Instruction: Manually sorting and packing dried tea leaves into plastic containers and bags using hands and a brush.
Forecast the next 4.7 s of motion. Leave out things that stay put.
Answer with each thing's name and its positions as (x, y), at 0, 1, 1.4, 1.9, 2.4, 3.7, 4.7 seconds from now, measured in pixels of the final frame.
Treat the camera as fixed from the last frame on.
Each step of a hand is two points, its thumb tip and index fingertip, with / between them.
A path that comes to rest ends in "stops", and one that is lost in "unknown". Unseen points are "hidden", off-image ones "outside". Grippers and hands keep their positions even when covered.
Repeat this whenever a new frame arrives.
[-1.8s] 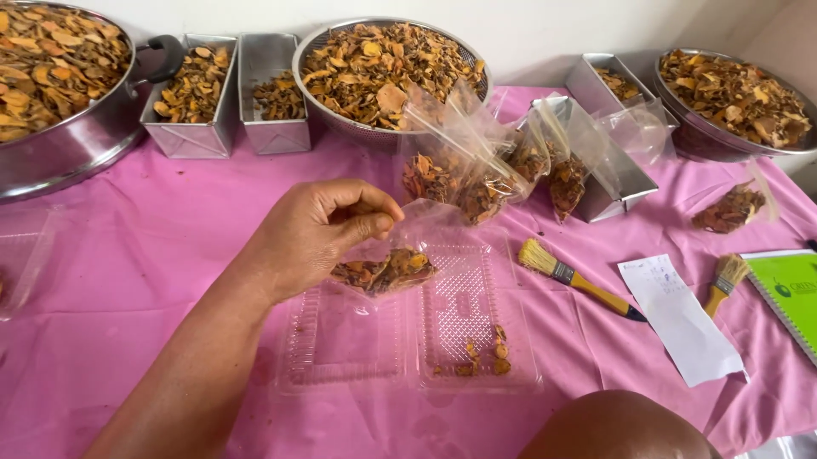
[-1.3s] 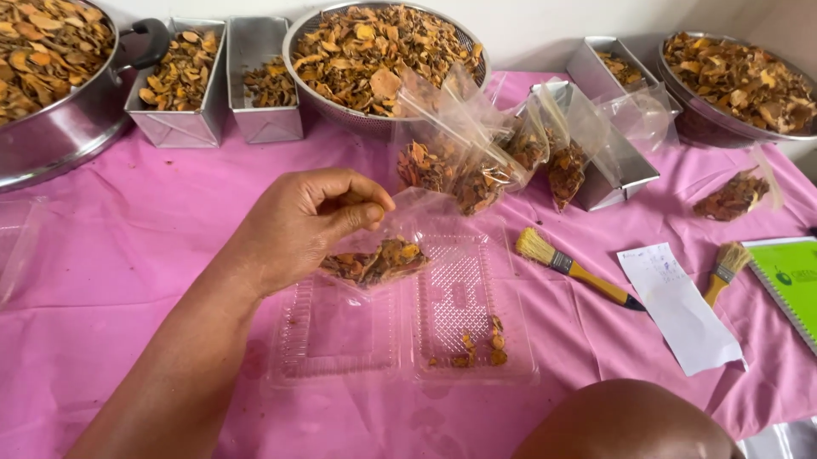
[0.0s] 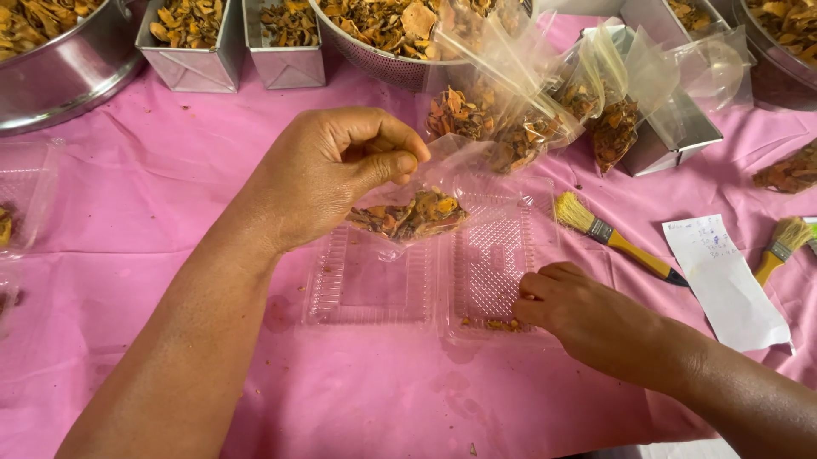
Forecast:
small zip bag of dried slices: (411, 204) (415, 199) (414, 202) (417, 204) (413, 203) (373, 102) (409, 115)
left hand: (415, 165)/(426, 158) (414, 166)/(426, 156) (415, 161)/(428, 158) (416, 162)/(428, 157) (415, 166)/(431, 161) (481, 335)/(481, 307) (464, 355)/(453, 346)
right hand: (557, 315)/(530, 328) (504, 163)/(479, 146) (548, 307)/(539, 309) (516, 311)/(527, 320) (550, 218)/(549, 218) (429, 59)/(432, 78) (448, 94)/(442, 57)

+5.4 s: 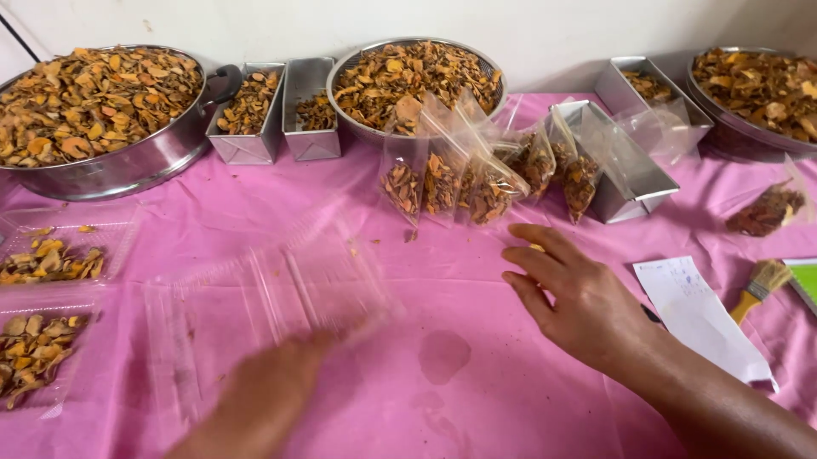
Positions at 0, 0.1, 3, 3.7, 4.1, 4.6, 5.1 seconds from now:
nearly empty clear clamshell container: (271, 312) (262, 284) (234, 224) stops
clear clamshell container with dried slices: (49, 293) (49, 293) (398, 394) (453, 331) (456, 328) (451, 323) (448, 320)
yellow brush with black tip: (603, 287) (603, 287) (603, 287) (583, 275) (601, 283) (616, 279) (520, 279)
left hand: (329, 344)/(347, 341) (313, 333)/(330, 308) outside (451, 429)/(465, 409) (463, 411)/(485, 390) (462, 410)/(468, 388) (455, 407)/(468, 381)
right hand: (507, 276)/(500, 255) (500, 287)/(495, 270) outside/(462, 458) (594, 303)/(584, 275) (607, 295)/(592, 269) (641, 318)/(624, 273) (513, 291)/(508, 279)

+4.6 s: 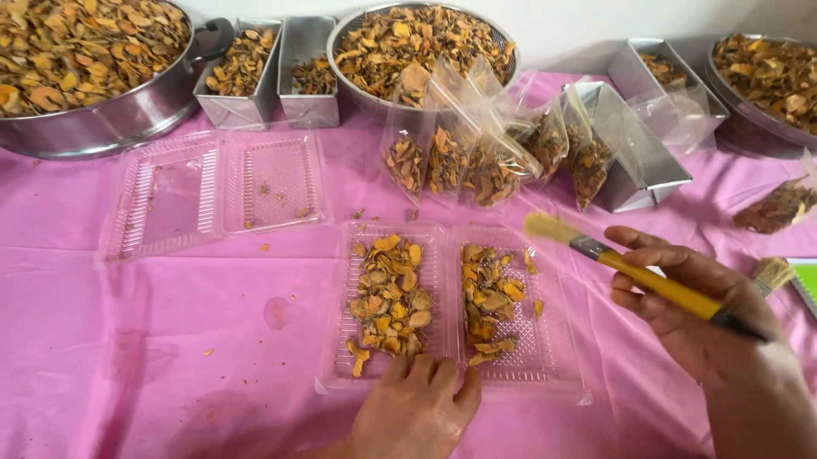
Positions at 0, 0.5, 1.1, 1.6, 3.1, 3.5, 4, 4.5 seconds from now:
clear clamshell container with dried slices: (449, 306) (447, 303) (444, 302) (446, 297) (434, 297) (435, 298) (436, 292) (445, 289)
yellow brush with black tip: (628, 269) (527, 264) (529, 284) (527, 235) (534, 250) (510, 236) (493, 230) (472, 216)
left hand: (458, 396)/(465, 374) (450, 391)/(465, 366) (441, 394)/(456, 364) (437, 396)/(455, 360) (442, 384)/(454, 364) (441, 394)/(457, 365) (441, 389)/(455, 359) (448, 386)/(462, 359)
right hand: (651, 310)/(638, 263) (519, 276)/(514, 263) (522, 297)/(509, 282) (517, 242)/(506, 236) (520, 256)/(517, 260) (502, 246)/(487, 236) (483, 239)/(475, 237) (464, 226)/(451, 224)

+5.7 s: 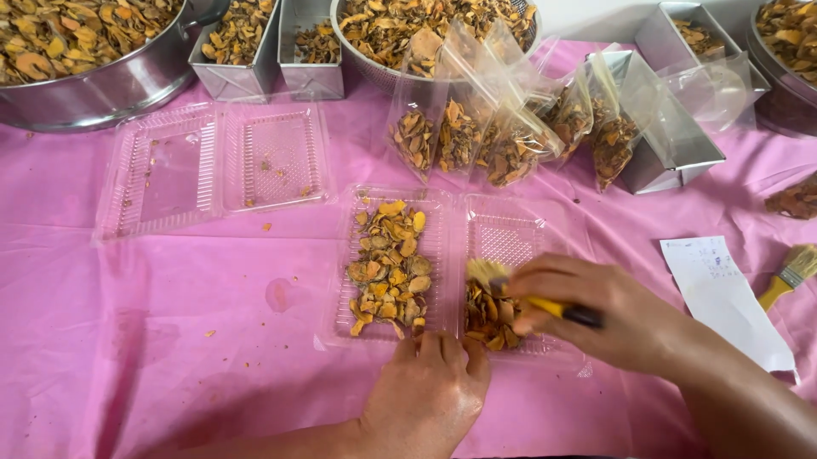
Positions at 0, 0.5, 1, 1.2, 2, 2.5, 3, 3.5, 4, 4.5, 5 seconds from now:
clear clamshell container with dried slices: (452, 273) (427, 284) (425, 276) stops
yellow brush with black tip: (527, 296) (583, 295) (519, 304) (509, 283) (575, 337) (623, 252) (604, 244) (590, 246) (594, 247) (578, 274) (605, 247)
small dried orange slice: hidden hidden hidden hidden (481, 240) (493, 229) (498, 230) stops
small dried orange slice: hidden hidden hidden hidden hidden hidden hidden hidden hidden (450, 235) (474, 228)
left hand: (453, 368)/(463, 347) (426, 387)/(426, 365) (460, 335)/(459, 332) (457, 301)/(459, 313) (454, 247)/(456, 241) (462, 232)/(457, 233) (458, 252)/(464, 256) (468, 300)/(466, 309) (451, 279)/(465, 281) (446, 229)/(447, 199) (459, 220)/(499, 205)
right hand: (524, 326)/(502, 296) (570, 319)/(551, 306) (500, 324)/(494, 295) (488, 287)/(483, 275) (568, 340)/(544, 321) (663, 250)/(614, 235) (611, 235)/(581, 227) (584, 231)/(567, 232) (592, 234)/(572, 236) (578, 278)/(549, 266) (614, 241)/(593, 237)

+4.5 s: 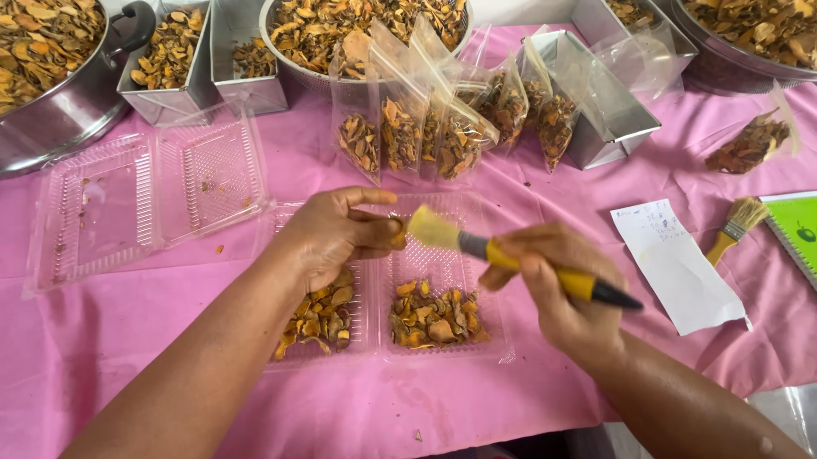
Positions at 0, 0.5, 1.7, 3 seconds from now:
yellow brush with black tip: (514, 258) (540, 228) (517, 241) (516, 253)
small dried orange slice: (397, 235) (418, 224) stops
left hand: (394, 229)/(395, 199) (407, 218)/(445, 199) (427, 290)/(427, 299) (401, 213)/(403, 202)
right hand: (513, 262)/(489, 253) (545, 221)/(529, 219) (505, 232)/(495, 235) (514, 248)/(497, 244)

